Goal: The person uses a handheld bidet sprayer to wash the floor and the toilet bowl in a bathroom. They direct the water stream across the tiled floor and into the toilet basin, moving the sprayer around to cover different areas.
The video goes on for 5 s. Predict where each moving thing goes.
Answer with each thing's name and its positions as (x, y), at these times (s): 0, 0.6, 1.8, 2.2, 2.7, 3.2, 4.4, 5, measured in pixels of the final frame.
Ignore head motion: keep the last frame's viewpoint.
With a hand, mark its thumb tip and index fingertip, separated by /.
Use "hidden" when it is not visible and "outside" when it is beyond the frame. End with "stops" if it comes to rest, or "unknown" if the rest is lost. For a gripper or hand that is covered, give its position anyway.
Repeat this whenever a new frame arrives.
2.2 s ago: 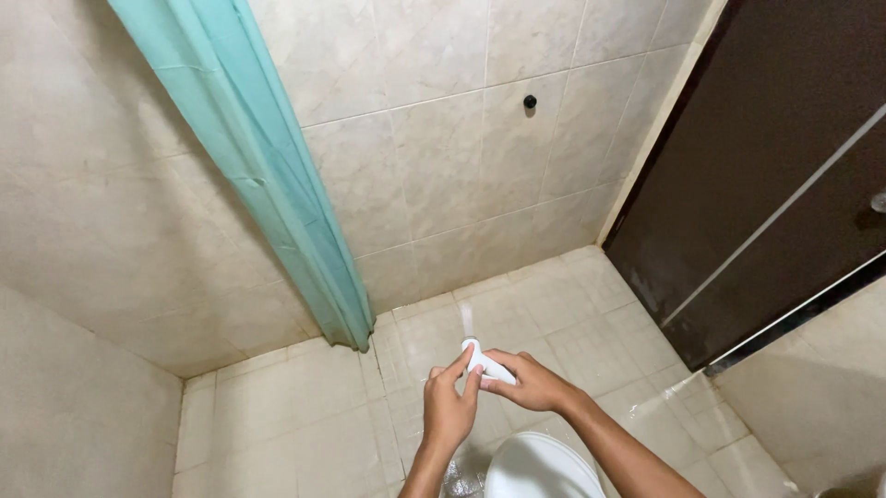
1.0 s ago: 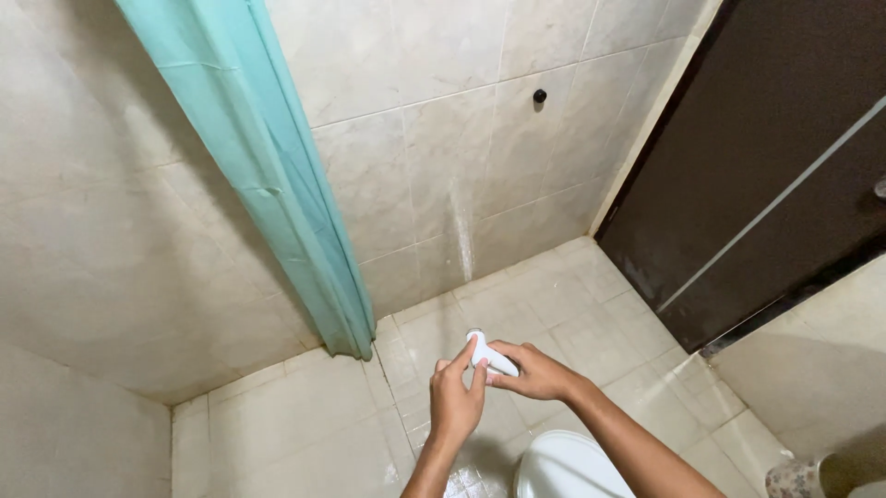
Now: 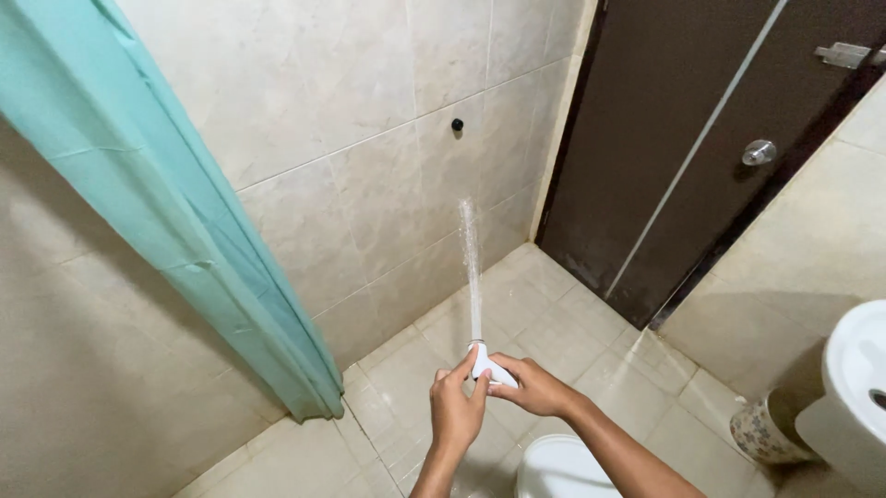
white handheld bidet sprayer with hose: (487, 367) (517, 364) (530, 367) (528, 365) (527, 354) (534, 336) (556, 310) (550, 318)
left hand: (486, 374)/(473, 347) (513, 372)/(501, 345) (525, 372)/(514, 347) (524, 371)/(513, 346) (523, 359)/(511, 335) (533, 344)/(518, 320) (554, 315)/(538, 292) (549, 324)/(532, 302)
right hand: (485, 391)/(482, 375) (512, 389)/(508, 371) (523, 392)/(517, 370) (522, 390)/(517, 366) (522, 379)/(518, 358) (532, 362)/(524, 340) (555, 333)/(544, 313) (550, 343)/(540, 323)

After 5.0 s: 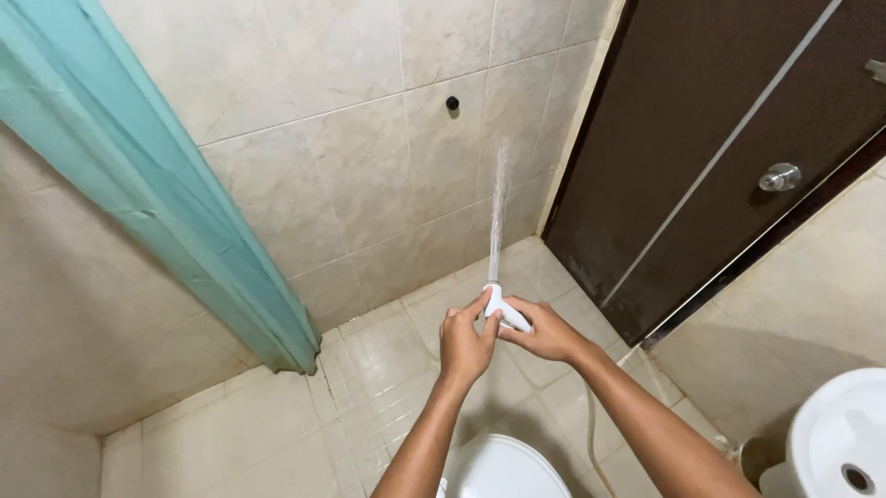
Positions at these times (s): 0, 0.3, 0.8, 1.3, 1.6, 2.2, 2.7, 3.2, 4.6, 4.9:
white handheld bidet sprayer with hose: (503, 308) (480, 316) (439, 335) (420, 347) (416, 349) (413, 348) (411, 349) (412, 351) (413, 343) (412, 343)
left hand: (500, 314)/(488, 289) (479, 322)/(465, 297) (436, 343)/(421, 320) (415, 355)/(401, 332) (414, 359)/(399, 335) (411, 358)/(396, 334) (410, 358)/(395, 334) (410, 358)/(395, 335) (409, 352)/(395, 328) (410, 353)/(394, 328)
right hand: (497, 333)/(494, 312) (478, 340)/(472, 320) (437, 362)/(433, 342) (418, 375)/(411, 353) (414, 376)/(408, 355) (411, 375)/(406, 356) (411, 376)/(406, 357) (410, 376)/(405, 358) (411, 370)/(406, 350) (412, 366)/(405, 348)

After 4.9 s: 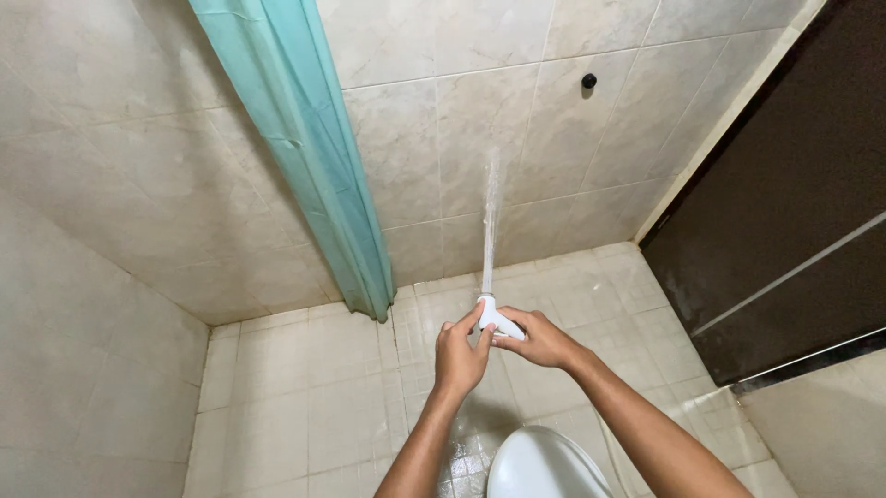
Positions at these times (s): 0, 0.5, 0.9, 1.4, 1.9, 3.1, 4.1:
white handheld bidet sprayer with hose: (496, 320) (484, 319) (469, 324) (469, 321) (464, 321) (433, 332) (445, 337)
left hand: (492, 329)/(480, 301) (481, 327)/(469, 301) (467, 332)/(453, 307) (467, 332)/(453, 306) (463, 335)/(448, 310) (431, 344)/(417, 323) (442, 343)/(427, 324)
right hand: (493, 342)/(488, 323) (482, 342)/(477, 323) (466, 351)/(461, 330) (468, 344)/(464, 325) (465, 345)/(460, 322) (434, 354)/(430, 340) (444, 355)/(440, 346)

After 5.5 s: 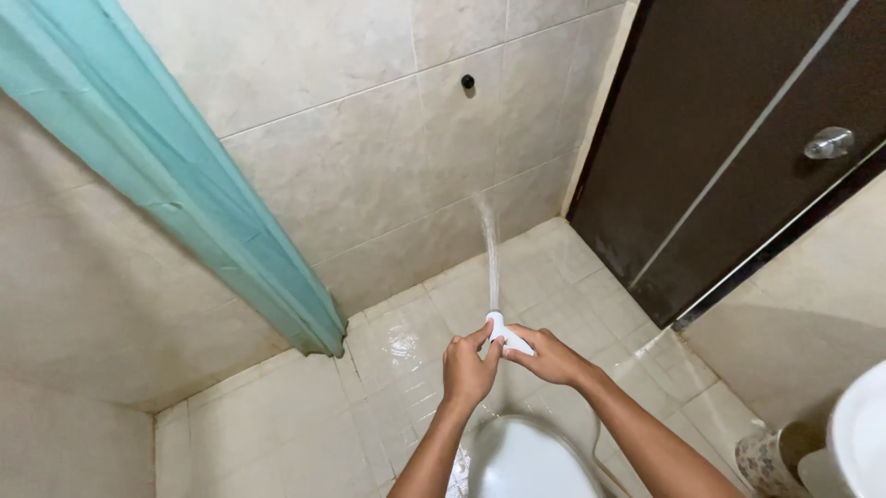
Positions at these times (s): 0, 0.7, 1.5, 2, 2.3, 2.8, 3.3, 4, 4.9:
white handheld bidet sprayer with hose: (505, 335) (546, 330) (560, 303) (558, 292) (537, 288) (485, 302) (427, 319) (384, 345) (458, 300)
left hand: (501, 341)/(490, 320) (542, 336)/(532, 313) (553, 316)/(547, 289) (552, 307)/(545, 280) (529, 302)/(526, 280) (481, 319)/(473, 298) (426, 338)/(413, 318) (391, 366)/(373, 347) (458, 322)/(446, 298)
right hand: (502, 354)/(495, 338) (542, 347)/(537, 333) (555, 323)/(553, 304) (555, 314)/(553, 289) (534, 312)/(532, 282) (488, 328)/(479, 297) (433, 344)/(419, 313) (397, 368)/(376, 342) (463, 323)/(450, 292)

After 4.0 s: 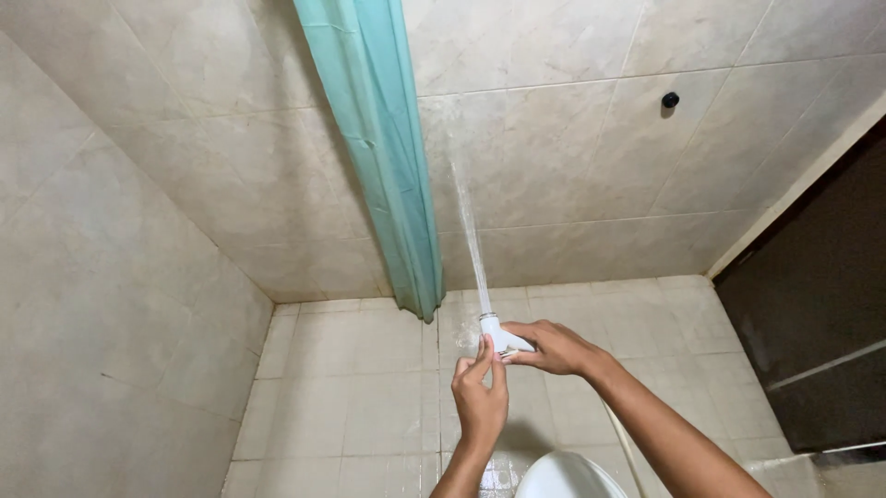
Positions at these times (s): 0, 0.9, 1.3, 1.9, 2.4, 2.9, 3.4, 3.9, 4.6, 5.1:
white handheld bidet sprayer with hose: (500, 336) (590, 323) (621, 320) (685, 328) (688, 340) (652, 370) (673, 433) outside outside outside
left hand: (499, 359)/(489, 334) (582, 345)/(578, 316) (609, 340)/(609, 312) (668, 344)/(674, 317) (661, 351)/(672, 326) (632, 378)/(640, 354) (668, 436)/(677, 409) outside outside outside
right hand: (506, 362)/(493, 331) (586, 348)/(582, 312) (613, 344)/(614, 310) (670, 348)/(674, 325) (670, 347)/(673, 338) (632, 380)/(641, 364) (651, 436)/(671, 424) outside outside outside

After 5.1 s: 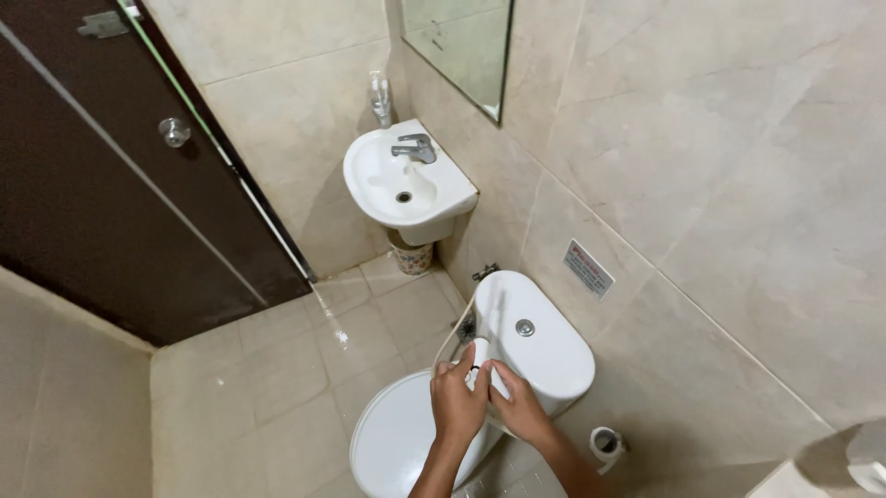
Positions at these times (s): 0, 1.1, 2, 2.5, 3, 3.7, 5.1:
white handheld bidet sprayer with hose: (483, 364) (523, 352) (538, 364) (500, 343) (518, 357) (552, 390) (546, 456)
left hand: (486, 365)/(471, 345) (524, 348)/(520, 326) (543, 365)/(538, 343) (500, 343)/(495, 323) (519, 358)/(514, 336) (554, 395)/(549, 371) (554, 475)/(542, 438)
right hand: (488, 386)/(485, 361) (514, 371)/(527, 354) (533, 386)/(538, 369) (494, 362)/(504, 346) (509, 377)/(517, 361) (540, 409)/(543, 393) (543, 467)/(543, 445)

